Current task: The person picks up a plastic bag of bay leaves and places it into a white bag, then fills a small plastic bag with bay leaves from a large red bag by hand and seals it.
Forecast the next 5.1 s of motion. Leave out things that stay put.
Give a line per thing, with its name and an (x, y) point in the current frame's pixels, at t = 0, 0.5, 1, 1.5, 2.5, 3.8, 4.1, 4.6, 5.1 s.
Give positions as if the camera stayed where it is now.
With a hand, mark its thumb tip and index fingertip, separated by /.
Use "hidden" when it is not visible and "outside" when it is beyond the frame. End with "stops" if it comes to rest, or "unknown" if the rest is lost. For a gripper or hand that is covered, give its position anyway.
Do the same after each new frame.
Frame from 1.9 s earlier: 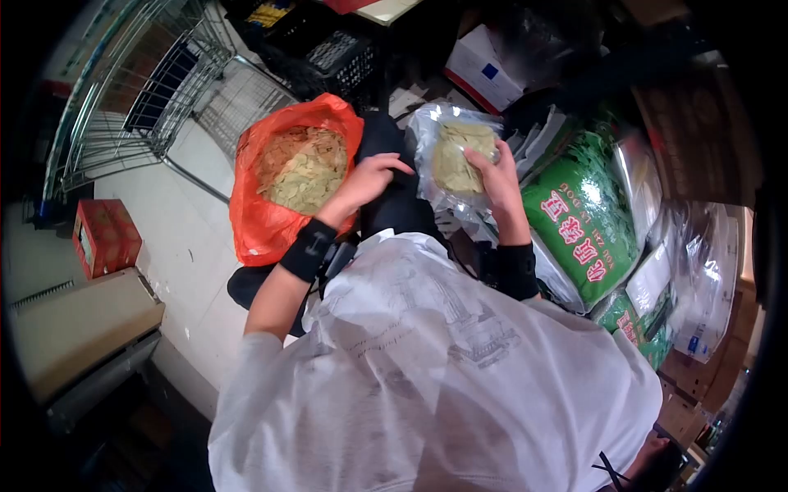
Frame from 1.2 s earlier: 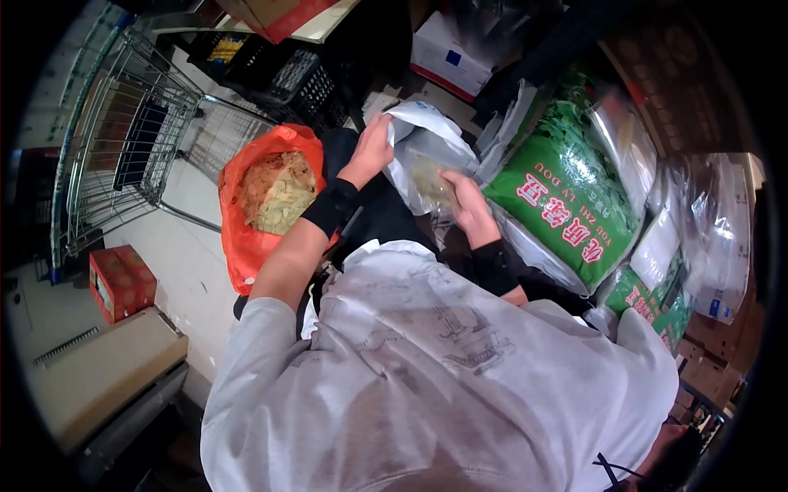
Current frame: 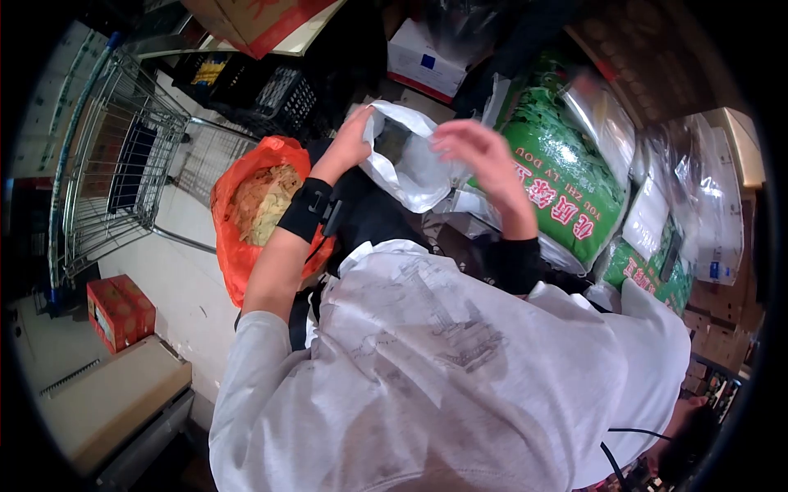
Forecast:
small clear zip bag: hidden hidden outside hidden (192, 280) (226, 289) (231, 281) (255, 293) (266, 283)
left hand: (362, 137)/(374, 104) (358, 170)/(363, 153) (290, 228)/(295, 213) (238, 243)/(241, 233) (191, 283)/(197, 278) (228, 281)/(232, 295) (233, 276)/(236, 288) (264, 292)/(265, 295) (281, 292)/(280, 298)
right hand: (445, 140)/(437, 130) (544, 59)/(551, 43) outside unknown

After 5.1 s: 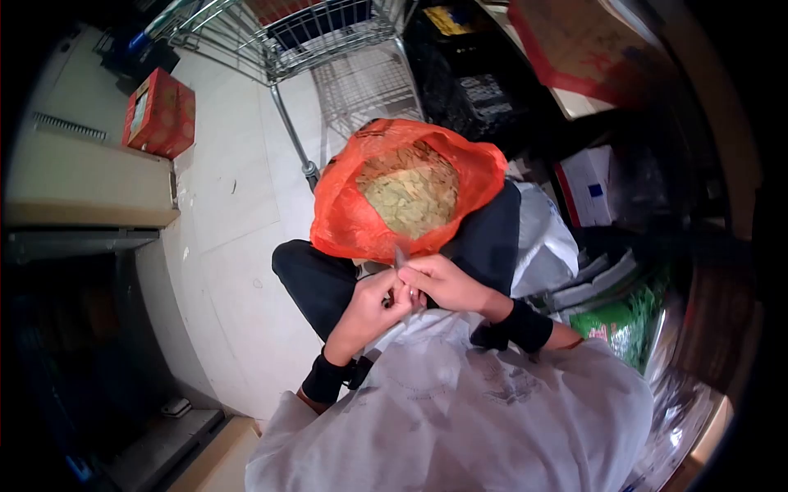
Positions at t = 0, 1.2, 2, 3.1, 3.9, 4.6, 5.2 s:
small clear zip bag: (401, 266) (398, 249) (398, 269) (396, 276) (399, 272) (381, 254) (375, 244)
left hand: (408, 287)/(402, 289) (407, 268)/(399, 266) (409, 294)/(403, 289) (377, 286)/(365, 290) (336, 247)/(349, 243) (343, 237)/(343, 247) (336, 225)/(332, 229)
right hand: (400, 268)/(403, 293) (397, 254)/(403, 277) (392, 287)/(400, 302) (384, 279)/(424, 287) (419, 253)/(449, 258) (413, 233)/(411, 223) (416, 231)/(415, 228)

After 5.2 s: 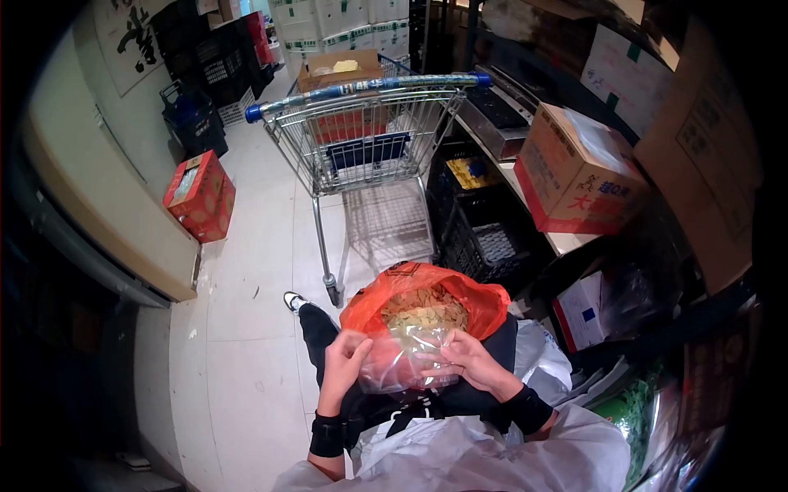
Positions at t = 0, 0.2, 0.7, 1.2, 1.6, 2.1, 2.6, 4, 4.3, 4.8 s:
small clear zip bag: (404, 359) (416, 342) (431, 345) (418, 346) (430, 347) (416, 353) (439, 355) (437, 370) stops
left hand: (371, 342)/(366, 345) (407, 357)/(406, 338) (425, 374)/(450, 348) (431, 373)/(439, 364) (420, 374)/(426, 368) (427, 386)/(432, 381) (391, 342)/(389, 334) (390, 345)/(389, 349) stops
right hand: (439, 349)/(439, 347) (437, 347)/(438, 349) (445, 352)/(434, 352) (437, 371)/(423, 344) (437, 360)/(419, 354) (426, 371)/(403, 339) (425, 366)/(415, 329) (426, 385)/(403, 355) (424, 382)/(401, 366) (427, 383)/(402, 363)

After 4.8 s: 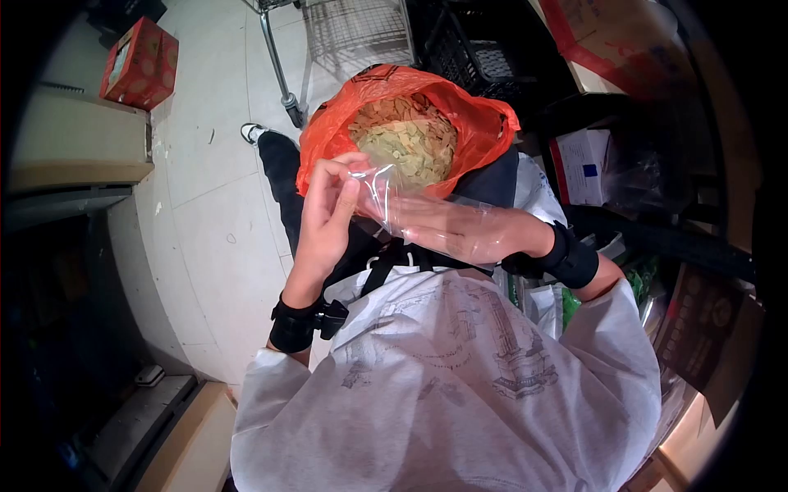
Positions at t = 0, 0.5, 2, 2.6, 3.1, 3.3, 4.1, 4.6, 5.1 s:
small clear zip bag: (425, 214) (425, 210) (414, 195) (391, 193) (370, 170) (373, 160) (375, 162) (370, 184) (372, 193)
left hand: (353, 175)/(351, 178) (349, 169)/(349, 175) (410, 237)/(431, 228) (364, 219)/(350, 214) (347, 186)/(338, 185) (352, 176)/(345, 170) (352, 179)/(348, 168) (351, 199)/(347, 193) (357, 203)/(351, 200)
right hand: (410, 234)/(373, 201) (409, 216)/(386, 161) (431, 232)/(384, 182) (442, 201)/(424, 187) (418, 110)/(414, 107) (417, 116)/(425, 107) (415, 117)/(423, 110) (419, 140)/(438, 113) (401, 134)/(420, 112)

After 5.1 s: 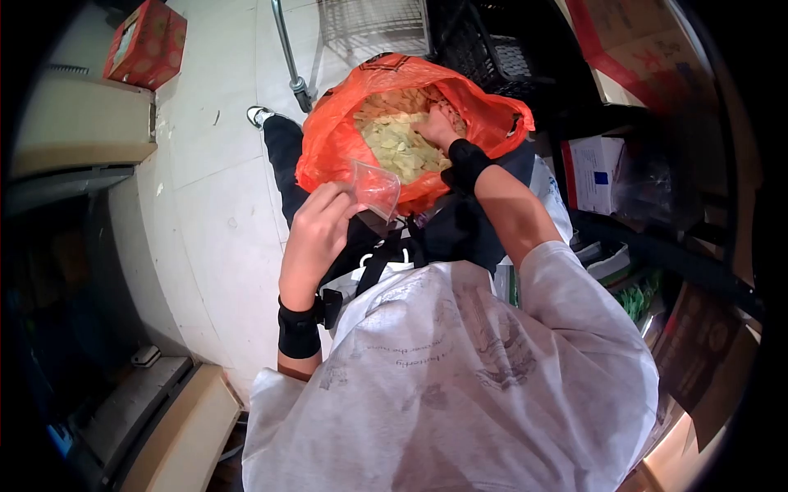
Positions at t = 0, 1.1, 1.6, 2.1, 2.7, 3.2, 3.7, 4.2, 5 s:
small clear zip bag: (374, 193) (364, 192) (368, 192) (360, 190) (367, 188) (358, 191) (362, 165) (380, 142) (402, 140)
handful of bay leaves: hidden hidden hidden hidden hidden (401, 127) (414, 110) (432, 105) (455, 92)
left hand: (357, 203)/(352, 200) (349, 204)/(343, 199) (355, 205)/(349, 200) (345, 205)/(340, 199) (354, 205)/(346, 201) (344, 207)/(337, 201) (351, 177)/(344, 174) (375, 152)/(365, 150) (394, 141)/(384, 137)
right hand: (410, 126)/(431, 104) (401, 113)/(404, 120) (393, 152)/(402, 127) (410, 123)/(414, 118) (419, 124)/(427, 113) (396, 130)/(409, 126) (413, 118)/(423, 113) (427, 109)/(437, 113) (453, 95)/(460, 107)

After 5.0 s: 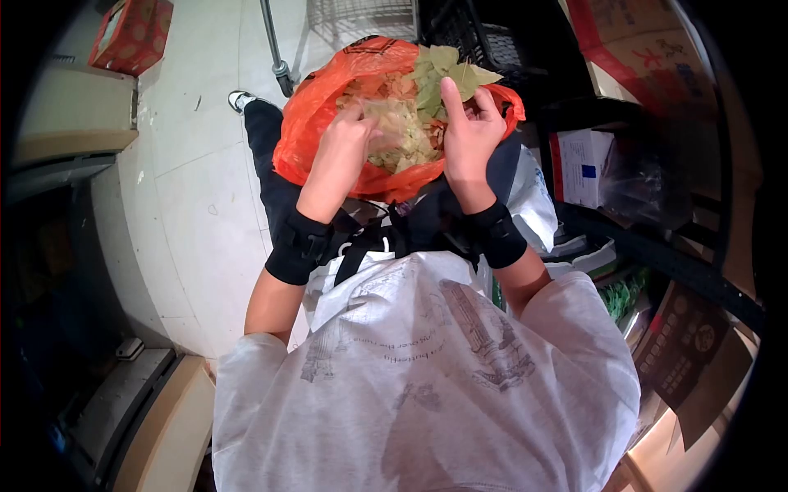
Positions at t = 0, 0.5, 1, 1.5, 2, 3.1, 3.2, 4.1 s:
small clear zip bag: (387, 127) (385, 132) (380, 126) (387, 129) (385, 123) (343, 150) (343, 149) (337, 151)
handful of bay leaves: (446, 77) (408, 93) (407, 104) (403, 117) (386, 122) (343, 147) (344, 147) (338, 149)
left hand: (378, 127)/(368, 123) (378, 127)/(375, 121) (382, 124)/(372, 120) (381, 127)/(378, 123) (375, 130)/(365, 127) (341, 163)/(331, 163) (341, 163)/(330, 164) (336, 165)/(323, 165)
right hand: (443, 81)/(450, 94) (402, 101)/(411, 112) (402, 111)/(413, 109) (394, 118)/(407, 110) (433, 101)/(432, 97) (401, 86)/(423, 86) (391, 85)/(407, 82) (375, 83)/(382, 76)

